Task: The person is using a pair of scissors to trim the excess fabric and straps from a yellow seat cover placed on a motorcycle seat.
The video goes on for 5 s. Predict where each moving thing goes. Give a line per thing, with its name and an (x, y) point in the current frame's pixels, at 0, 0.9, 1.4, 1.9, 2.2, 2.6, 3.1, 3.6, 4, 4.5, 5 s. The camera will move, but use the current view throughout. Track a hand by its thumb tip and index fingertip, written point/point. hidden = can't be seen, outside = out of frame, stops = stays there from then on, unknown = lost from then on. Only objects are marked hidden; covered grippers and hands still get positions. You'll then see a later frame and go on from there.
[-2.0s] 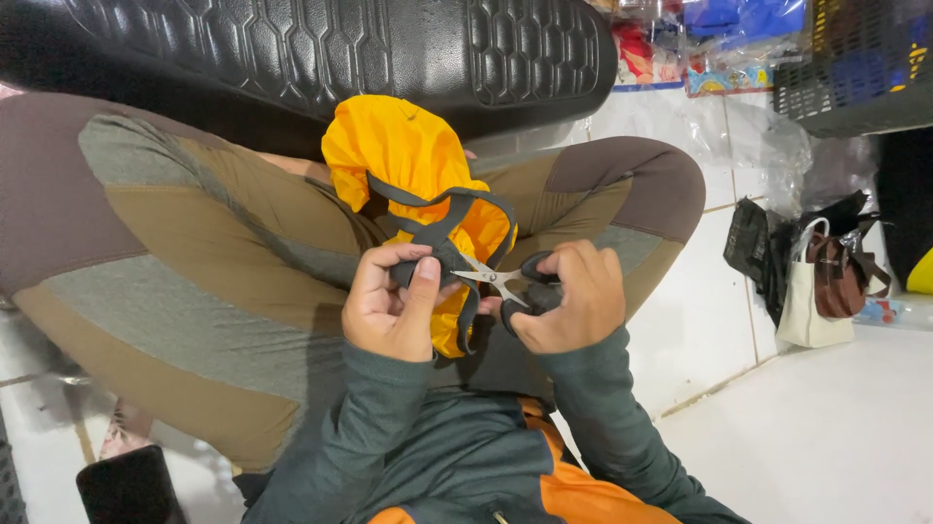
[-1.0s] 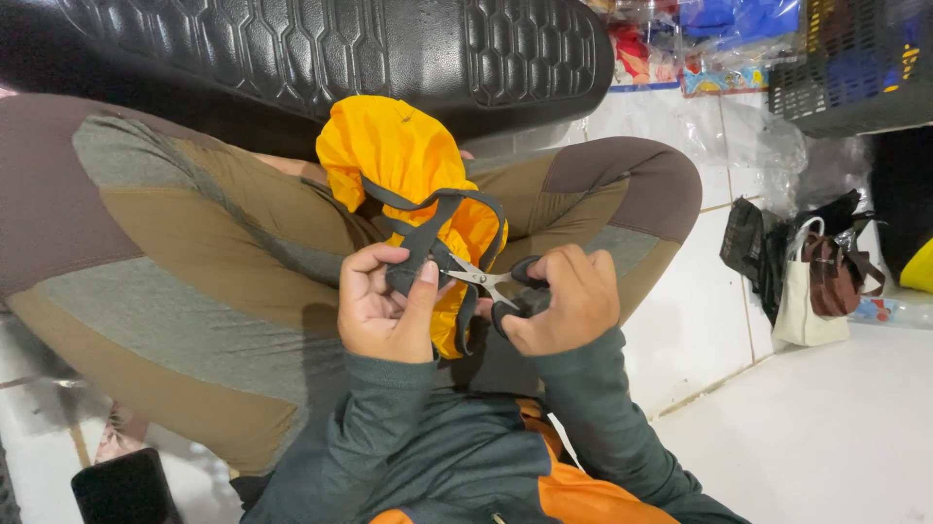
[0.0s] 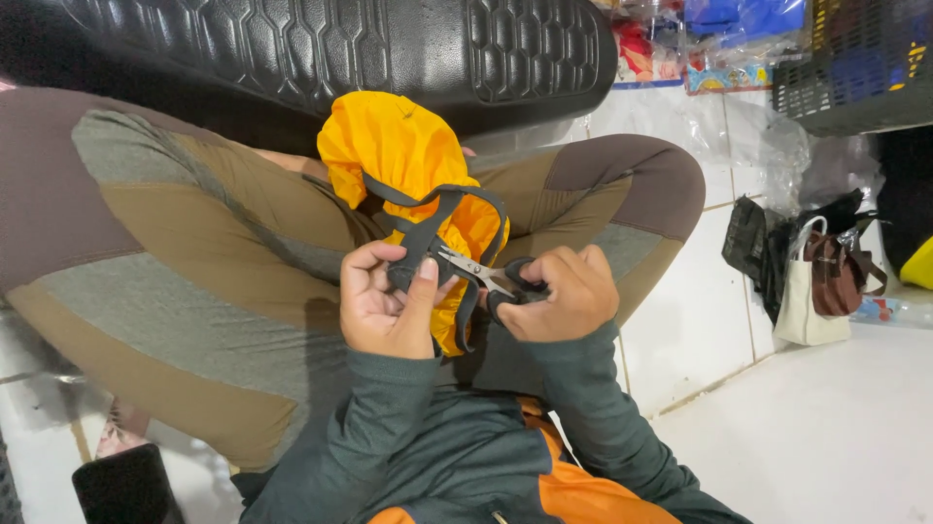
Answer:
black-handled scissors: (491, 277) (577, 291) (566, 287) (557, 274) (561, 263) (582, 269) (536, 312) (529, 302) (524, 297) (519, 292) (515, 293)
left hand: (427, 261)/(398, 249) (430, 265)/(405, 248) (442, 271)/(426, 252) (459, 281)/(435, 247) (473, 293)/(437, 244) (468, 287)/(431, 241) (467, 283)/(423, 246) (467, 288)/(418, 245) (476, 293)/(430, 247) (471, 290)/(424, 246) (461, 282)/(424, 246)
right hand: (495, 267)/(529, 285) (514, 304)/(528, 266) (498, 282)/(503, 264) (486, 282)/(494, 275) (494, 283)/(507, 317) (512, 280)/(534, 250) (500, 345)/(562, 311) (492, 328)/(554, 308) (489, 309)/(556, 301) (483, 308)/(555, 289) (491, 295)/(552, 301)

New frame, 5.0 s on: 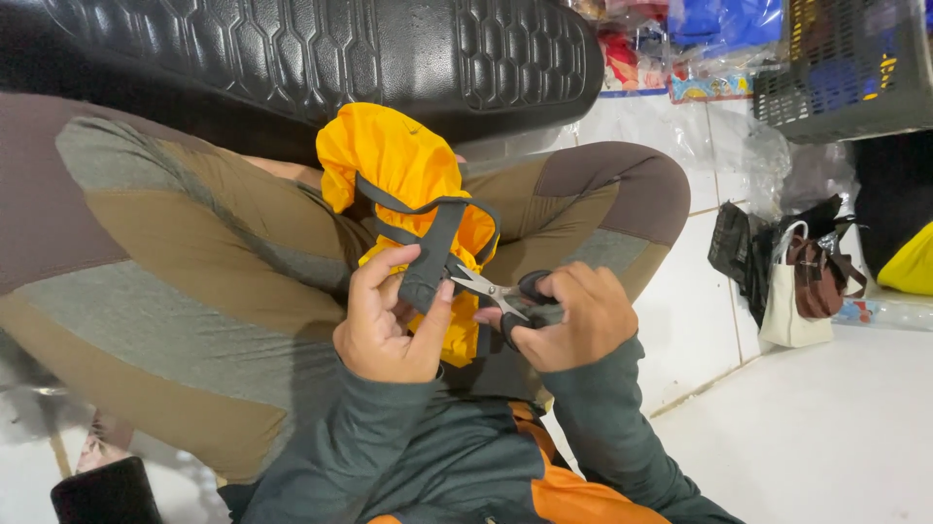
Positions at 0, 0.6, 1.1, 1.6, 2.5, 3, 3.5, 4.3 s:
black-handled scissors: (506, 297) (503, 291) (565, 272) (533, 267) (536, 259) (539, 260) (525, 279) (530, 282)
left hand: (453, 286)/(415, 251) (448, 287)/(412, 252) (426, 275)/(407, 243) (368, 224)/(364, 221) (436, 277)/(424, 259) (331, 235)/(341, 234) (415, 267)/(420, 268) (400, 268)/(404, 272)
right hand: (483, 299)/(543, 305) (493, 297)/(543, 301) (488, 285)/(527, 255) (461, 275)/(502, 248) (463, 274)/(499, 246) (463, 274)/(501, 246) (454, 290)/(490, 264) (456, 297)/(490, 270)

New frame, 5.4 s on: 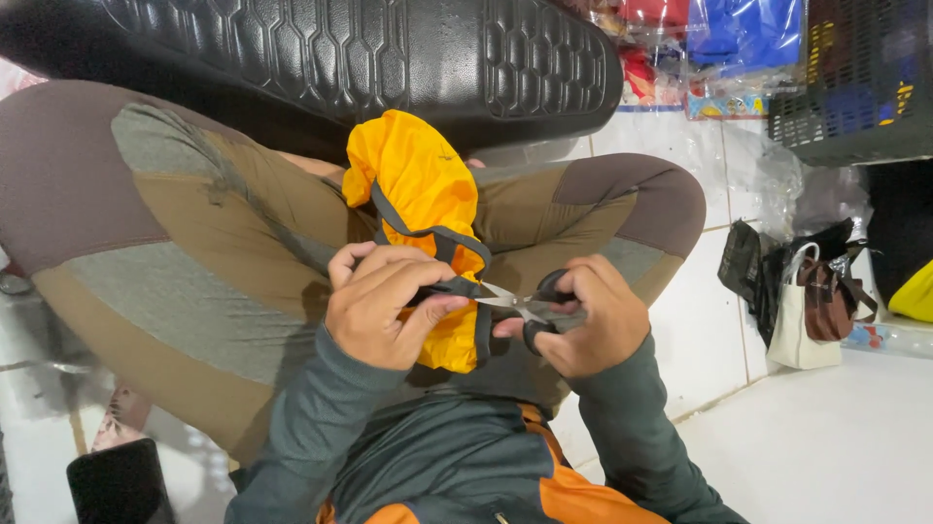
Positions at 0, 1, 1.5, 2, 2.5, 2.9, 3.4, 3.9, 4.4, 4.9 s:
left hand: (464, 297)/(452, 281) (465, 312)/(458, 289) (461, 316)/(458, 291) (450, 297)/(457, 271) (450, 302)/(450, 286) (456, 305)/(452, 287) (452, 300)/(447, 285) stops
right hand: (496, 313)/(565, 307) (522, 292)/(562, 296) (553, 279)/(563, 300) (505, 321)/(561, 281) (497, 312)/(559, 299) (500, 317)/(552, 300) (537, 304)/(562, 294) (503, 304)/(557, 290) (494, 314)/(551, 296) (502, 311)/(559, 292)

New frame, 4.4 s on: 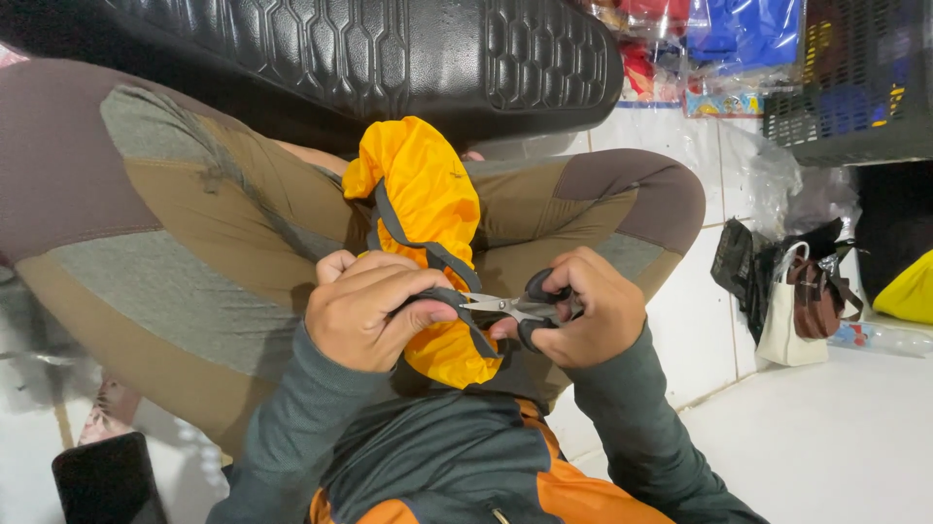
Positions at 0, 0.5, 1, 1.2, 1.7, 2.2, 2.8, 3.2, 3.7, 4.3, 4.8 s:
black-handled scissors: (516, 307) (523, 297) (516, 308) (516, 308) (514, 303) (574, 288) (546, 261) (547, 263) (593, 275) (549, 310) (537, 314)
left hand: (449, 300)/(450, 289) (453, 303)/(451, 288) (454, 304)/(454, 286) (453, 302)/(456, 285) (451, 299)/(452, 283) (458, 299)/(459, 278) (442, 320)/(458, 314) (458, 331)/(459, 324) (487, 295)/(485, 272) (463, 291)/(467, 273) (459, 298)/(470, 288)
right hand: (496, 313)/(553, 296) (504, 309)/(561, 292) (503, 318)/(548, 296) (523, 319)/(545, 299) (538, 297)/(554, 295) (523, 296)/(571, 264) (482, 279)/(527, 236) (478, 283)/(527, 238) (518, 308)/(548, 240) (511, 329)/(569, 302) (522, 323)/(569, 301)

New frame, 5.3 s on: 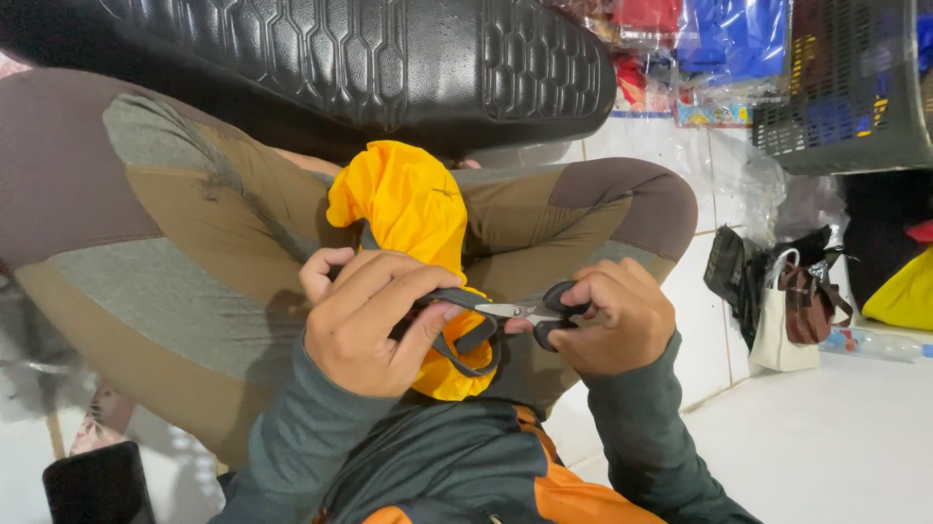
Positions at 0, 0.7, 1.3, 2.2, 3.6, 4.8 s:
black-handled scissors: (531, 313) (529, 310) (520, 313) (504, 321) (506, 310) (517, 299)
left hand: (458, 298)/(459, 286) (441, 291)/(455, 288) (446, 290)/(462, 294) (449, 310)/(465, 310) (449, 315)/(448, 312) (447, 311)/(437, 303)
right hand: (520, 311)/(567, 305) (533, 322)/(557, 290) (531, 320)/(555, 298) (483, 345)/(537, 302) (511, 316)/(539, 284) (514, 310)/(564, 288)

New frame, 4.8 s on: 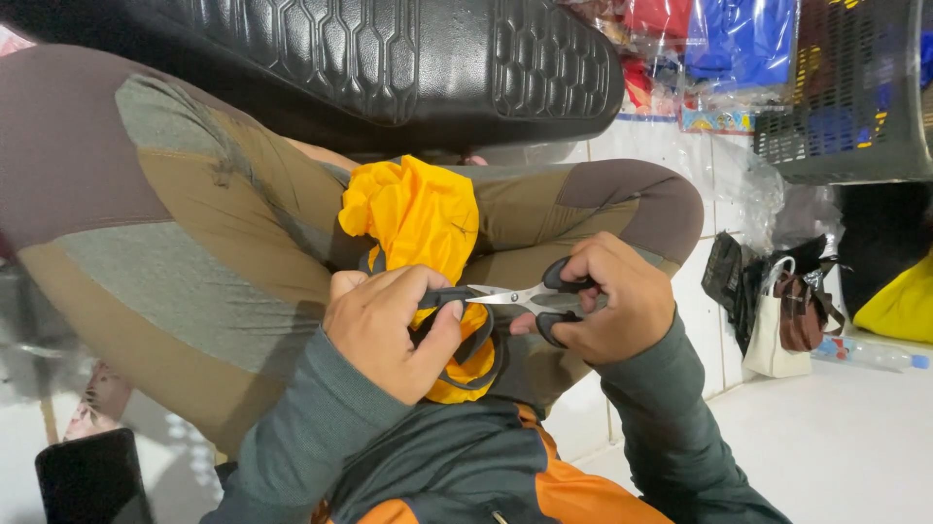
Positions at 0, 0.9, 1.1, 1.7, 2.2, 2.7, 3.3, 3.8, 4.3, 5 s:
yellow fabric cover with dark straps: (424, 263) (427, 263) (425, 259) (428, 253) (427, 252) (432, 252) (435, 250) (434, 249) (432, 241) (444, 231)
black-handled scissors: (525, 298) (547, 282) (553, 290) (521, 296) (521, 294) (519, 296) (518, 296) (518, 291) (565, 279) (587, 291)
left hand: (456, 307)/(446, 298) (449, 312)/(439, 292) (446, 298)/(435, 280) (463, 298)/(453, 286) (461, 298)/(454, 284) (460, 305)/(454, 285) (472, 290)/(466, 286) (481, 292)/(472, 284) (446, 266)/(455, 256) (458, 274)/(484, 275)
right hand: (522, 308)/(573, 289) (511, 309)/(583, 266) (517, 322)/(585, 275) (503, 324)/(559, 289) (504, 321)/(561, 287) (506, 318)/(557, 281) (496, 317)/(558, 300) (553, 293)/(557, 297) (506, 309)/(548, 241) (524, 300)/(518, 244)

